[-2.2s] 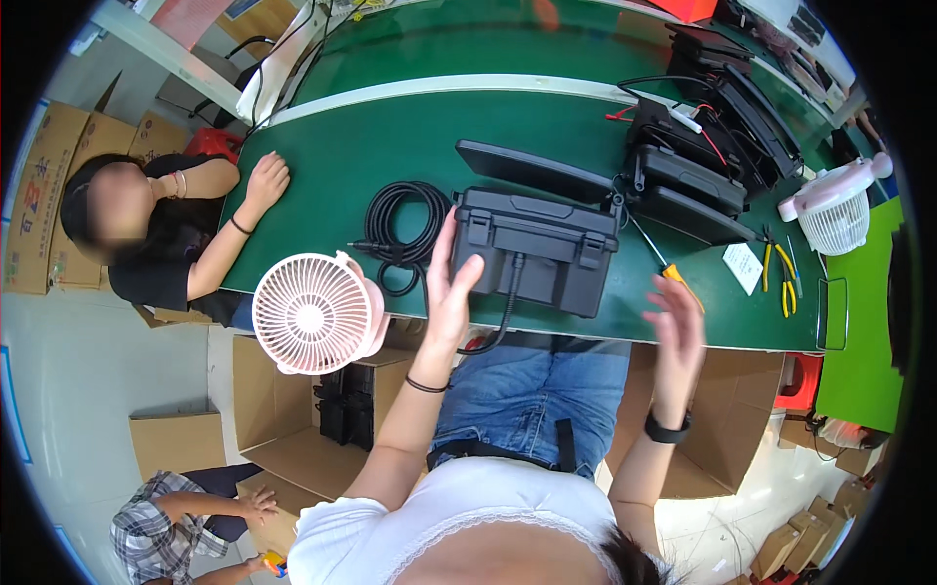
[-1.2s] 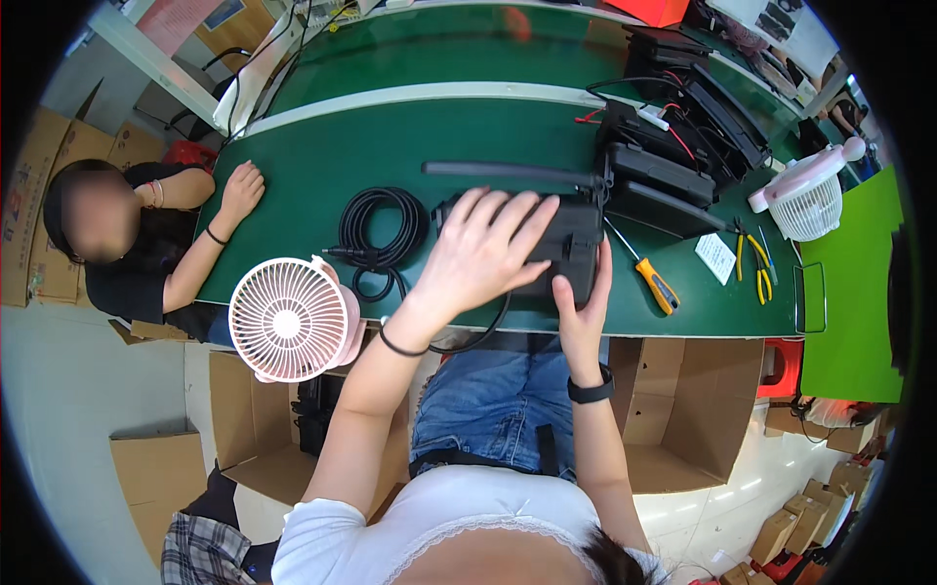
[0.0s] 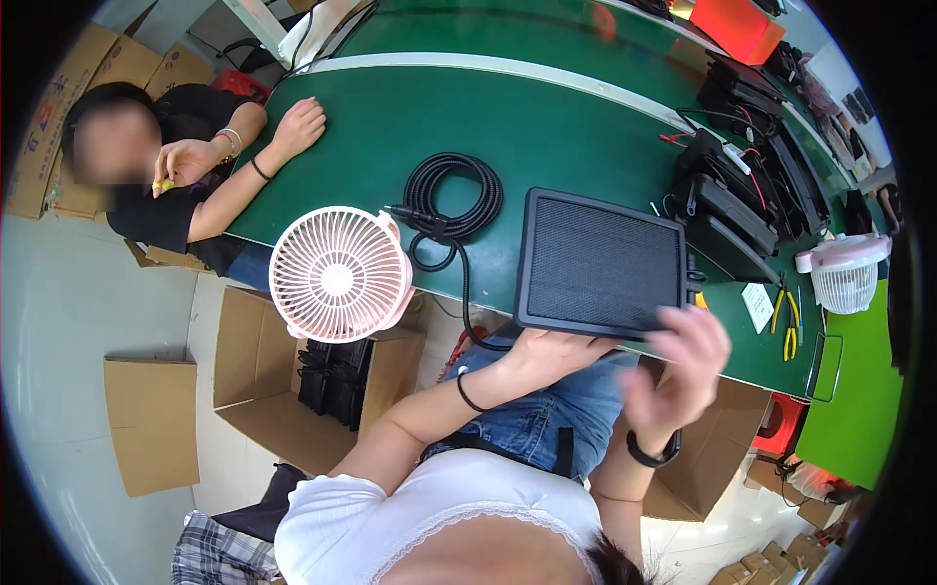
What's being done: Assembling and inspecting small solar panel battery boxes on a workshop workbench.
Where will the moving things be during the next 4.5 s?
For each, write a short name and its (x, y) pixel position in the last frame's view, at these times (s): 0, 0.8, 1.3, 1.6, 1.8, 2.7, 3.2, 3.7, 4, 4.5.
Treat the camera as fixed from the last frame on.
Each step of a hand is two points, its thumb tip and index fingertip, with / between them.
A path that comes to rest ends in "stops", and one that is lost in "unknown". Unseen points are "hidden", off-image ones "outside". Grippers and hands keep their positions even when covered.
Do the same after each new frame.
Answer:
black solar panel battery box: (603, 266) (623, 282) (597, 266) (591, 263) (591, 263) (606, 224) (598, 227) (569, 210) (547, 171) (502, 135)
left hand: (590, 344)/(620, 318) (607, 346)/(634, 337) (559, 404)/(567, 401) (527, 339)/(486, 300) (544, 319)/(522, 230) (552, 187)/(532, 145) (578, 274)/(507, 170) (531, 248)/(466, 177) (492, 184)/(458, 150) (482, 198)/(431, 152)
right hand: (630, 354)/(658, 326) (835, 376)/(847, 253) (505, 321)/(523, 239) (609, 337)/(610, 323) (682, 335)/(702, 322) (641, 269)/(684, 239) (634, 276)/(680, 242) (603, 268)/(648, 233) (558, 263)/(609, 211) (529, 230)/(570, 165)

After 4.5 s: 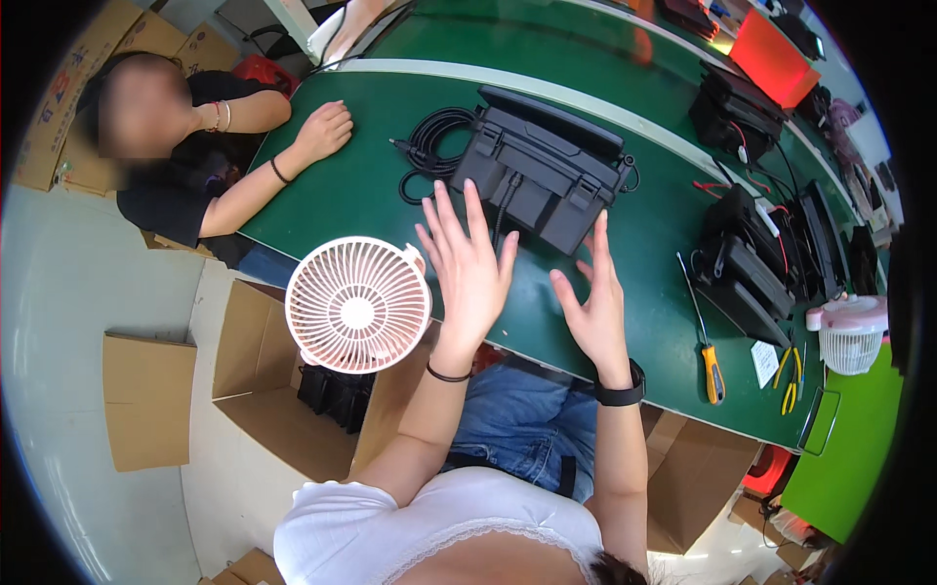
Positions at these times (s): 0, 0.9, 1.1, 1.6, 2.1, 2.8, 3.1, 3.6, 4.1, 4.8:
black solar panel battery box: (542, 168) (488, 135) (487, 141) (465, 114) (455, 117) stops
black solar panel battery box: (735, 117) (735, 117) (735, 117) (735, 117) (735, 117) (710, 99) (691, 108) (630, 181) (576, 234) (607, 249)
yellow-handled screwdriver: (707, 350) (707, 350) (707, 350) (703, 344) (699, 367) (721, 392) (778, 396) (772, 368) stops
left hand: (513, 231)/(467, 179) (522, 218)/(499, 166) (552, 227)/(554, 189) (542, 186)/(527, 139) (664, 172)/(671, 136) (662, 117)/(656, 98) (633, 127)/(617, 104) (562, 237)/(546, 218) (533, 307)/(498, 282) (553, 274)/(524, 266)
right hand: (557, 270)/(607, 209) (522, 244)/(545, 180) (552, 270)/(551, 233) (701, 357)/(711, 341) (695, 379)/(704, 374) (708, 410)/(711, 400) (759, 412)/(774, 406) (763, 392)/(779, 389) (674, 331)/(702, 301) (643, 369)/(656, 368)

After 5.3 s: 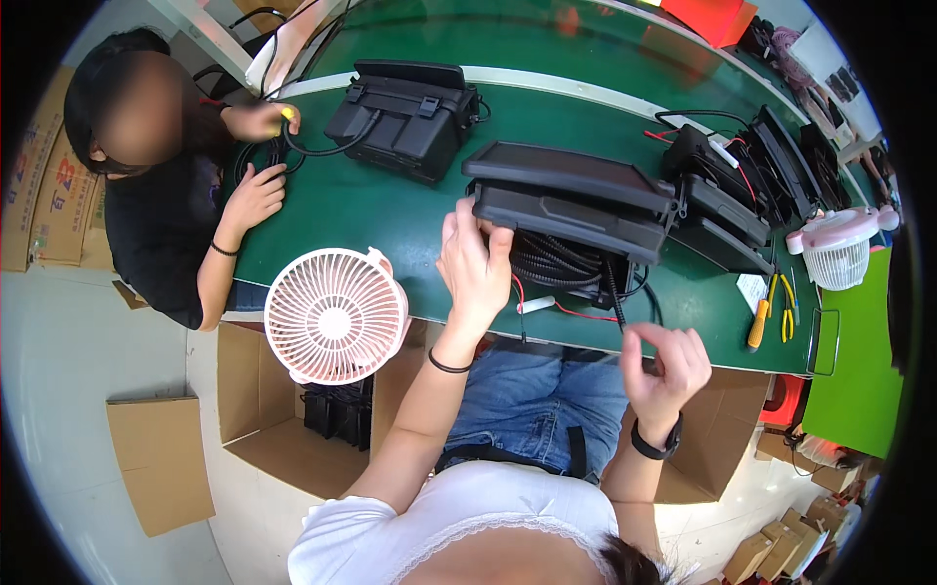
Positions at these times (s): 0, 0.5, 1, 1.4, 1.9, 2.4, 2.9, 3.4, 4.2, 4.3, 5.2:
black solar panel battery box: (567, 219) (579, 190) (570, 217) (563, 207) (563, 207) (559, 200) (550, 209) (542, 209) (543, 226) (541, 228) (551, 204)
coiled black cable: (559, 260) (565, 243) (695, 300) (673, 296) (679, 294) (688, 302) stops
left hand: (512, 220)/(487, 202) (494, 201)/(496, 165) (489, 207)/(502, 200) (494, 278)/(528, 258) (522, 247)/(513, 238) (585, 268)/(590, 200) (561, 300)/(564, 266) (563, 295)/(559, 265) (543, 314)/(563, 278) (540, 314)/(561, 279) (511, 265)/(506, 238)
right hand: (627, 328)/(636, 328) (568, 284)/(575, 245) (680, 339)/(699, 319) (648, 337)/(666, 305) (661, 336)/(666, 318) (579, 286)/(597, 251) (617, 294)/(604, 299) (647, 205)/(654, 173) (634, 195)/(649, 143) (636, 203)/(655, 150) (599, 259)/(619, 235)

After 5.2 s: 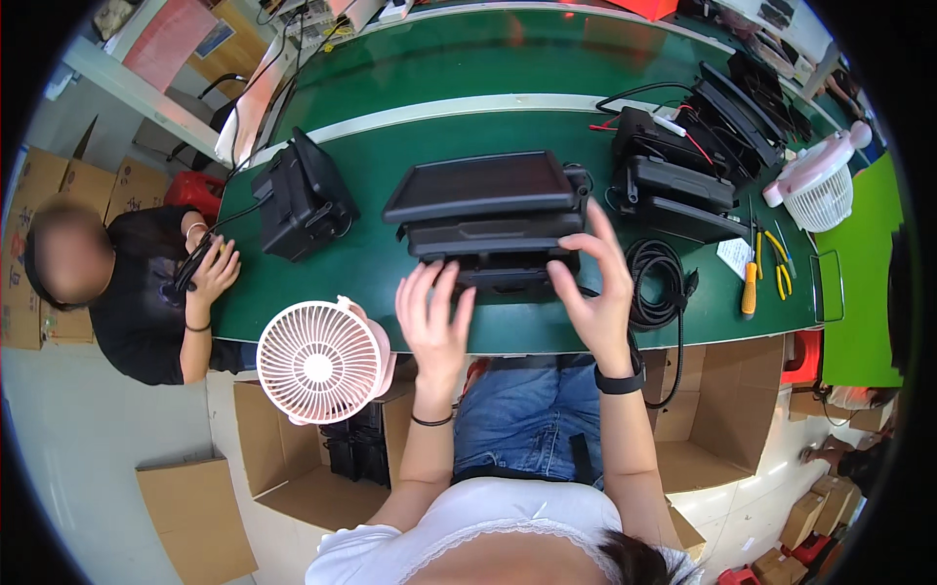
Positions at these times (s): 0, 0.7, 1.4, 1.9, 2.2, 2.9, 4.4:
black solar panel battery box: (490, 227) (468, 215) (472, 208) (471, 204) (473, 206) (471, 209) (479, 203)
left hand: (472, 291)/(458, 268) (433, 280)/(426, 262) (432, 243)/(421, 237) (430, 218)/(420, 206) (426, 220)/(404, 193) (433, 237)/(407, 203) (489, 240)/(478, 200)
right hand: (552, 267)/(563, 240) (513, 270)/(530, 223) (518, 236)/(537, 178) (517, 239)/(537, 181) (518, 235)/(547, 198) (521, 246)/(546, 193) (527, 211)/(553, 166)

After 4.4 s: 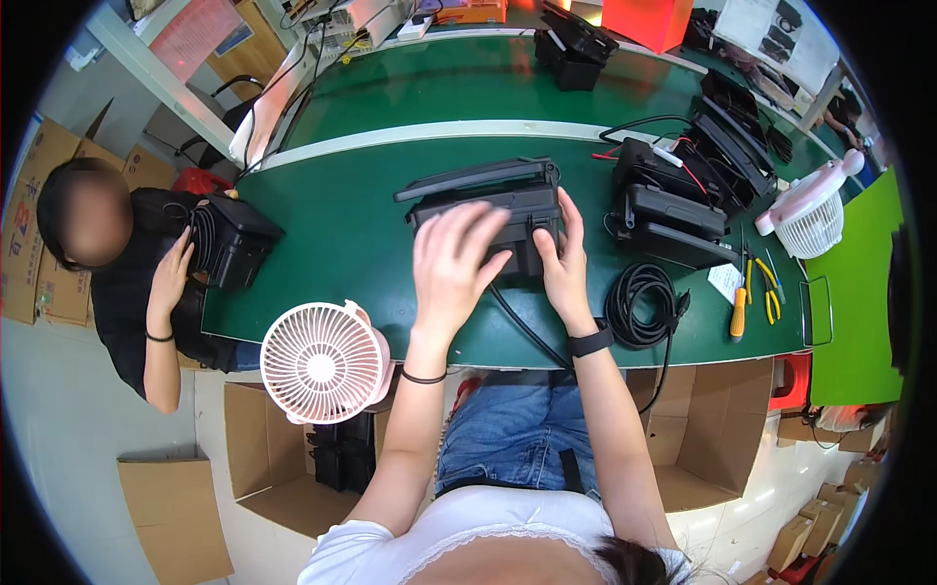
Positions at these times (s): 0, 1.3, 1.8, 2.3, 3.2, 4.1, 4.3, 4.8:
black solar panel battery box: (490, 216) (467, 253) (471, 249) (475, 222) (477, 214) (427, 213) (354, 188) (314, 182)
coiled black cable: (643, 306) (643, 306) (643, 306) (639, 307) (644, 253) (446, 184) (359, 155) (302, 155)
left hand: (497, 252)/(490, 213) (476, 327)/(472, 314) (478, 306)/(472, 283) (457, 271)/(461, 238) (448, 234)/(426, 215) (513, 225)/(520, 210) (432, 188)/(427, 157) (379, 162)/(390, 123)
right hand: (535, 228)/(562, 187) (552, 233)/(550, 215) (555, 231)/(552, 222) (600, 263)/(612, 229) (607, 327)/(665, 265) (649, 279)/(642, 271) (640, 290)/(632, 282) (632, 299)/(625, 292)

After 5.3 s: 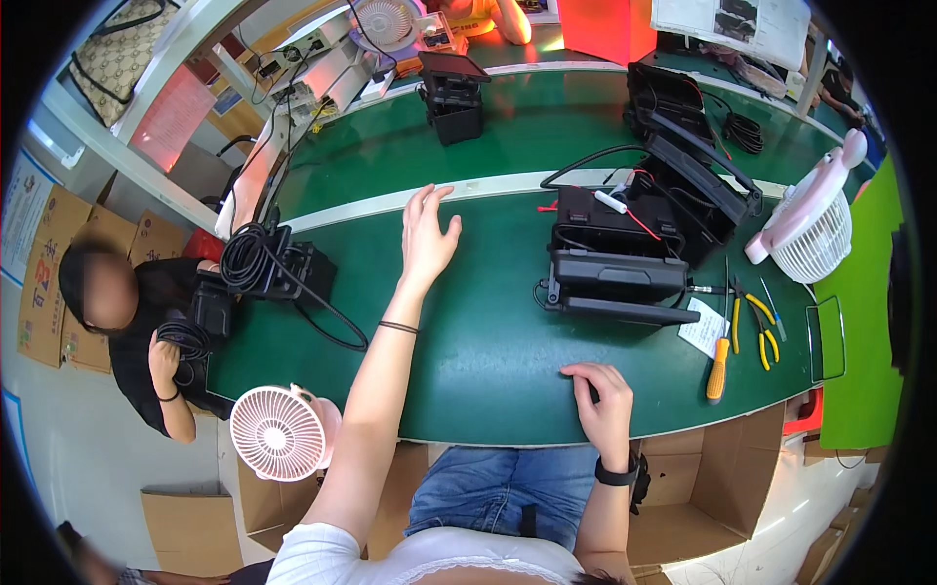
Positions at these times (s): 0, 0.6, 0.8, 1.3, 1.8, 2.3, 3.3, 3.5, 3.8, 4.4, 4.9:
black solar panel battery box: (454, 99) (450, 97) (449, 99) (442, 105) (458, 118) (428, 153) (433, 395) (440, 401) (424, 384) (454, 360) (458, 360)
coiled black cable: hidden hidden hidden hidden hidden hidden hidden hidden (441, 398) (434, 382) (371, 357)
left hand: (454, 217)/(448, 188) (448, 134)/(412, 106) (443, 129)/(407, 101) (436, 137)/(405, 117) (470, 158)/(454, 138) (450, 187)/(425, 178) (437, 420)/(443, 415) (439, 394)/(431, 361) (426, 329)/(412, 301) (460, 399)/(460, 392) (385, 383)/(366, 355)
right hand: (581, 376)/(571, 371) (577, 393)/(568, 382) (581, 389)/(572, 378) (580, 380)/(572, 369) (581, 380)/(572, 370) (584, 369)/(574, 364) (549, 401)/(572, 358) (553, 402)/(577, 358) (548, 408)/(577, 357) stops

